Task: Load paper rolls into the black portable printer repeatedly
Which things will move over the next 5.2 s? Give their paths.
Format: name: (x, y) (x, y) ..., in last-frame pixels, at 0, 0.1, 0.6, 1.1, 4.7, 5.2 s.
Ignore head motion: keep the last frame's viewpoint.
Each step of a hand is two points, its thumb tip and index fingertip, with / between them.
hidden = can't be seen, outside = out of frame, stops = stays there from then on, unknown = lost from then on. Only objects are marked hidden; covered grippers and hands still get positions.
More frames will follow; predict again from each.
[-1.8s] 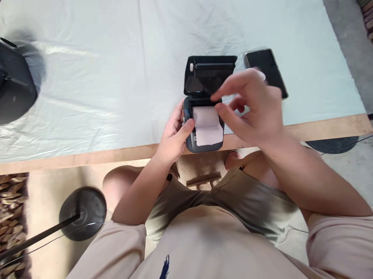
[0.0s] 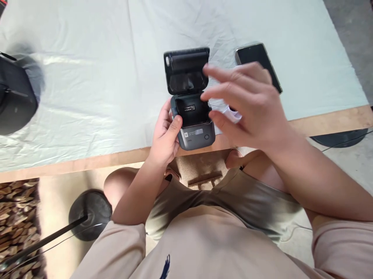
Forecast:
black portable printer: (193, 120) (194, 121) (192, 122) (185, 132) (186, 117) (190, 119)
thicker paper roll with narrow core: (237, 77) (237, 77) (246, 62) (236, 76) (189, 129) (191, 114)
left hand: (178, 114)/(179, 99) (180, 115)/(180, 99) (175, 108)/(176, 104) (174, 114)/(176, 107) (153, 102)/(168, 92) (175, 109)/(170, 94)
right hand: (209, 111)/(201, 103) (227, 85)/(220, 73) (229, 69)/(243, 51) (230, 94)/(236, 55) (195, 112)/(197, 96) (198, 106)/(190, 102)

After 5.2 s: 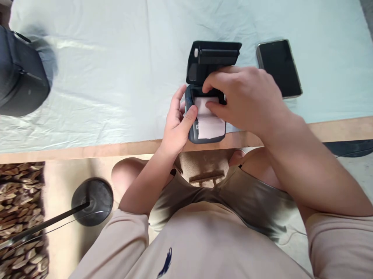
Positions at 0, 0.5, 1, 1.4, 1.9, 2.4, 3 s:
black portable printer: (205, 113) (204, 114) (201, 110) (203, 109) (203, 109) (205, 108) (201, 106)
thin paper roll with wide black core: (248, 110) (248, 110) (248, 110) (248, 110) (233, 111) (236, 90) (185, 95)
thicker paper roll with narrow core: (207, 109) (208, 104) (263, 61) (254, 80) stops
left hand: (193, 101)/(187, 86) (185, 96)/(187, 87) (181, 95)/(187, 88) (182, 95)/(186, 88) (184, 95)/(187, 87) (187, 95)/(187, 83) (185, 91)/(184, 80)
right hand: (214, 101)/(207, 96) (217, 101)/(203, 86) (247, 81)/(253, 62) (251, 95)/(259, 83) (233, 119)/(227, 99) (233, 101)/(253, 72) (204, 94)/(199, 100)

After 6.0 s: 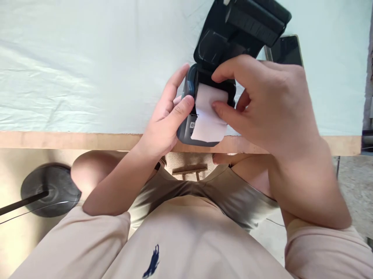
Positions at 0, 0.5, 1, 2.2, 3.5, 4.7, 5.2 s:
black portable printer: (204, 105) (200, 101) (197, 95) (194, 93) (193, 94) (197, 93) (196, 94)
thin paper roll with wide black core: (211, 105) (220, 95) (241, 103) (234, 106) stops
thicker paper roll with narrow core: hidden hidden (269, 83) (269, 83) (269, 83) (269, 80) (299, 39)
left hand: (195, 91)/(187, 65) (190, 87)/(185, 62) (162, 76)/(176, 59) (167, 72)/(182, 59) (169, 70)/(183, 63) (172, 67)/(183, 60) (171, 73)/(182, 61)
right hand: (220, 101)/(211, 90) (226, 106)/(220, 66) (220, 114)/(228, 91) (284, 97)/(299, 74) (295, 86)/(302, 72) (246, 91)/(262, 65) (270, 59)/(299, 32)

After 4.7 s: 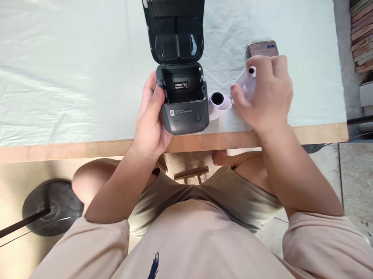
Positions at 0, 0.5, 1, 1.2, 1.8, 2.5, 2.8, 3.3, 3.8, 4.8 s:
black portable printer: (183, 96) (183, 97) (185, 98) (186, 101) (188, 102) (189, 103) (189, 104) (182, 110) (184, 109) (196, 113)
thicker paper roll with narrow core: (247, 79) (261, 43) (221, 69) (197, 84) (195, 91) (189, 104) (190, 123) (175, 136) (180, 130) (199, 110)
left hand: (157, 75)/(168, 69) (158, 80)/(167, 70) (162, 84)/(163, 69) (167, 88)/(161, 70) (169, 88)/(166, 68) (192, 113)/(166, 73) (193, 120)/(163, 72) (162, 92)/(171, 78) (149, 82)/(169, 77) (181, 98)/(183, 76)
right hand: (231, 91)/(242, 67) (246, 61)/(266, 37) unknown

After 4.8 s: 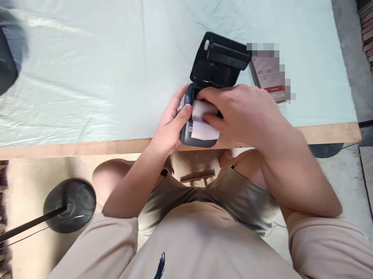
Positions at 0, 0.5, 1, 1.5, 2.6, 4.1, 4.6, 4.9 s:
thin paper roll with wide black core: (227, 101) (227, 101) (227, 101) (227, 101) (208, 107) (201, 128) (192, 137) (198, 136)
thicker paper roll with narrow core: (205, 112) hidden (275, 59) (247, 72) stops
left hand: (188, 101)/(190, 82) (183, 96)/(192, 83) (177, 92)/(190, 83) (177, 93)/(188, 83) (189, 98)/(183, 79) (197, 115)/(186, 86) (193, 108)/(193, 101) (175, 88)/(193, 101)
right hand: (205, 112)/(202, 105) (235, 74)/(231, 43) (247, 77)/(261, 54) (240, 90)/(224, 85) (214, 101)/(214, 106) (214, 100)/(203, 88) (196, 116)/(199, 84) (201, 112)/(200, 82)

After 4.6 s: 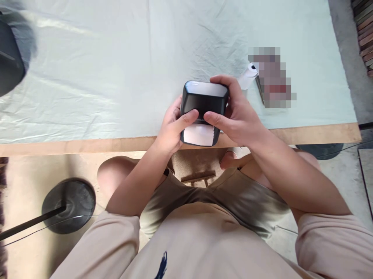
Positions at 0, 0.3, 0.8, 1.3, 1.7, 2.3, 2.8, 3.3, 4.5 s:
black portable printer: (203, 112) (205, 112) (207, 111) (207, 112) (207, 114) (204, 108) (197, 104) (198, 104) (203, 106)
thin paper roll with wide black core: (199, 133) (204, 132) (203, 125) (209, 109) (211, 111) (263, 74) (228, 96) (226, 96) hidden
thicker paper roll with narrow core: (249, 75) (249, 75) (249, 75) (249, 75) (249, 75) (249, 75) (249, 75) (243, 79) (209, 96)
left hand: (200, 105)/(198, 99) (183, 86)/(198, 99) (188, 92)/(202, 101) (196, 98)/(202, 98) (200, 100)/(208, 99) (189, 94)/(199, 98) (179, 89)/(191, 96) (181, 86)/(193, 95) (191, 92)/(195, 96)
right hand: (202, 113)/(205, 82) (206, 110)/(206, 81) (213, 113)/(223, 83) (223, 90)/(244, 77) (213, 112)/(209, 103) (257, 71)/(242, 63) (220, 108)/(219, 90) (227, 81)/(239, 62) (209, 99)/(204, 103)

